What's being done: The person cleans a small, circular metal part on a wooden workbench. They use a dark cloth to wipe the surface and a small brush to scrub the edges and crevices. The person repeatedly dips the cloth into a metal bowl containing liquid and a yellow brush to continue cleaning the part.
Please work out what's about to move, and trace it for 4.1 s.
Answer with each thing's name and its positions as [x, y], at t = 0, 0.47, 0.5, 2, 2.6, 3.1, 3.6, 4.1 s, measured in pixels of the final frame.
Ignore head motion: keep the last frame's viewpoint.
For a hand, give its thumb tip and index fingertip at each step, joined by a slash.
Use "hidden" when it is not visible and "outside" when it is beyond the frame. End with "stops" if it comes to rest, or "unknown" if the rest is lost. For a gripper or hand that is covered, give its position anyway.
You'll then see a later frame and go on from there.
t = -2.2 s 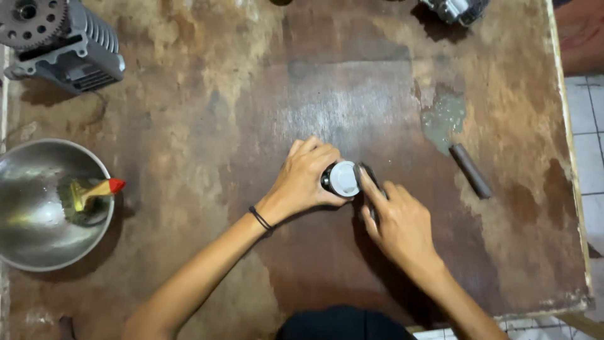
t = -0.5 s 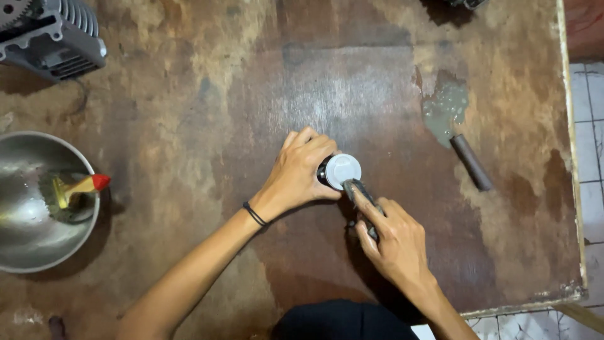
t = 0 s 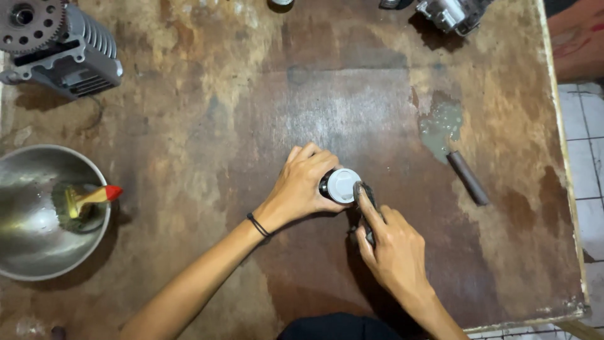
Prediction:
dark gray cloth: [368, 208] [368, 205] [368, 202] [366, 218] [359, 209] [363, 208] [361, 200] [354, 211]
right hand: [360, 225]/[358, 186] [363, 224]/[358, 186] [362, 221]/[357, 182] [364, 222]/[353, 195] [352, 225]/[339, 190] [357, 222]/[350, 184] [357, 214]/[353, 174] [348, 226]/[339, 187]

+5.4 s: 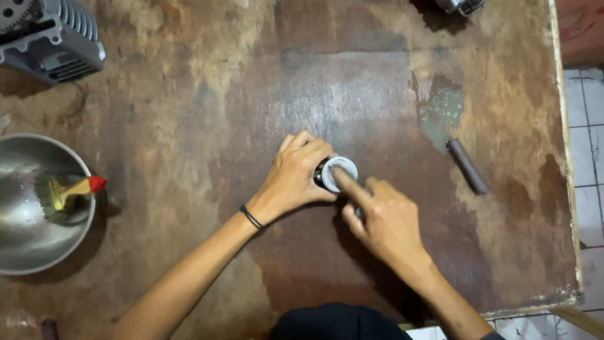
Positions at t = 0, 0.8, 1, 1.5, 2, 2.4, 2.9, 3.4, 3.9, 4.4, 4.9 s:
dark gray cloth: [357, 198] [346, 205] [346, 205] [351, 203] [353, 200] [353, 200] [356, 191] [362, 197] [367, 197] [350, 201] [354, 179]
small round metal piston: [338, 175] [340, 173] [340, 171] [339, 172] [341, 170] [339, 167] [337, 171] [339, 169] [338, 172] [342, 169] [338, 155]
left hand: [337, 191]/[331, 161] [334, 180]/[334, 161] [337, 183]/[333, 159] [336, 184]/[330, 160] [338, 186]/[331, 160] [337, 185]/[331, 157] [340, 188]/[330, 156] [340, 187]/[332, 157] [341, 188]/[331, 159] [338, 185]/[331, 157] [339, 170]/[329, 143]
right hand: [343, 212]/[332, 174] [337, 222]/[329, 182] [338, 218]/[329, 178] [342, 224]/[332, 183] [342, 220]/[334, 178] [345, 225]/[338, 181] [350, 197]/[348, 153] [354, 208]/[357, 163] [361, 202]/[352, 162] [344, 206]/[339, 163] [349, 188]/[341, 149]

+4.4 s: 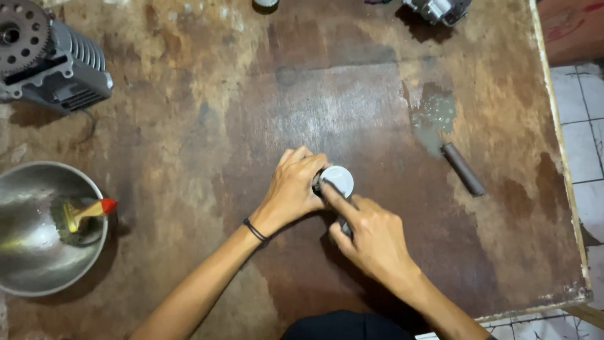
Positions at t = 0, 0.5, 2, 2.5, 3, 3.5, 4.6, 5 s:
dark gray cloth: [343, 212] [347, 191] [345, 185] [345, 189] [348, 192] [348, 197] [357, 191] [350, 195]
small round metal piston: [335, 182] [330, 169] stops
left hand: [333, 197]/[323, 171] [332, 183]/[320, 158] [333, 176]/[321, 155] [333, 178]/[320, 155] stops
right hand: [339, 218]/[330, 177] [343, 200]/[331, 163] [347, 208]/[323, 182] [345, 206]/[320, 177] [344, 207]/[327, 172] [345, 208]/[329, 172] [349, 202]/[332, 167] [345, 196]/[332, 156]

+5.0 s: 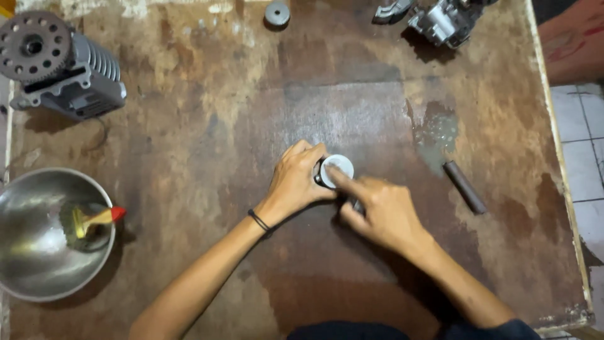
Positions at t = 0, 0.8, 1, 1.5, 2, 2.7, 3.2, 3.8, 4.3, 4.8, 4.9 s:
right hand: [349, 201]/[338, 161] [341, 223]/[330, 182] [347, 221]/[335, 182] [350, 218]/[334, 181] [340, 200]/[332, 162] [346, 208]/[341, 168] [344, 213]/[336, 175] [336, 215]/[333, 173] [346, 199]/[344, 156] [346, 201]/[345, 158] [350, 210]/[348, 167]

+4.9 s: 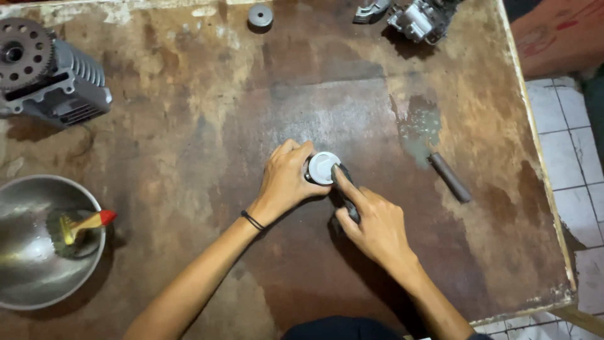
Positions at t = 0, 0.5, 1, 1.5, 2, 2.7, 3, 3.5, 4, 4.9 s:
dark gray cloth: [347, 198] [352, 200] [352, 204] [385, 198] [399, 218] [390, 207] [419, 256] [406, 207] [383, 212] [392, 259]
left hand: [327, 184]/[312, 159] [330, 183]/[314, 158] [329, 183]/[313, 158] [331, 187]/[313, 158] [367, 203]/[383, 170] [378, 190]/[370, 208] [373, 215]/[389, 203] [387, 198]/[391, 219] [378, 210]/[372, 208] [374, 222]/[367, 206]
right hand: [341, 208]/[337, 166] [348, 200]/[343, 163] [349, 203]/[341, 166] [385, 187]/[372, 150] [384, 193]/[369, 181] [390, 202]/[399, 202] [398, 220]/[402, 240] [394, 209]/[401, 197] [395, 194]/[371, 194] [380, 220]/[372, 239]

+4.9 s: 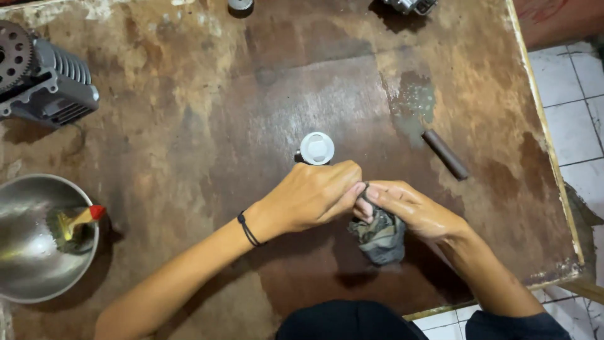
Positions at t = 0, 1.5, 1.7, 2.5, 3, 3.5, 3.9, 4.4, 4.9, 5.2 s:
dark gray cloth: [379, 234] [345, 144] [333, 151] [337, 149] [343, 166] [343, 164] [340, 166] [354, 147] [345, 139] [326, 164]
small round metal piston: [316, 149] [316, 149] [308, 151] [307, 146] [309, 148] [310, 148] [309, 147] [308, 147] [305, 150] [303, 150]
left hand: [358, 197]/[351, 182] [320, 175]/[292, 129] [321, 168]/[308, 132] [320, 167]/[310, 130] [319, 164]/[309, 130] [319, 166]/[309, 131] [317, 165]/[310, 132] [313, 164]/[310, 134] [315, 166]/[309, 133] [317, 168]/[308, 136]
right hand: [367, 196]/[362, 215] [346, 143]/[347, 127] [329, 160]/[323, 143] [329, 152]/[330, 137] [327, 159]/[326, 149] [328, 158]/[327, 149] [324, 166]/[322, 157] [313, 170]/[305, 158] [310, 164]/[310, 156] [309, 159]/[312, 151]

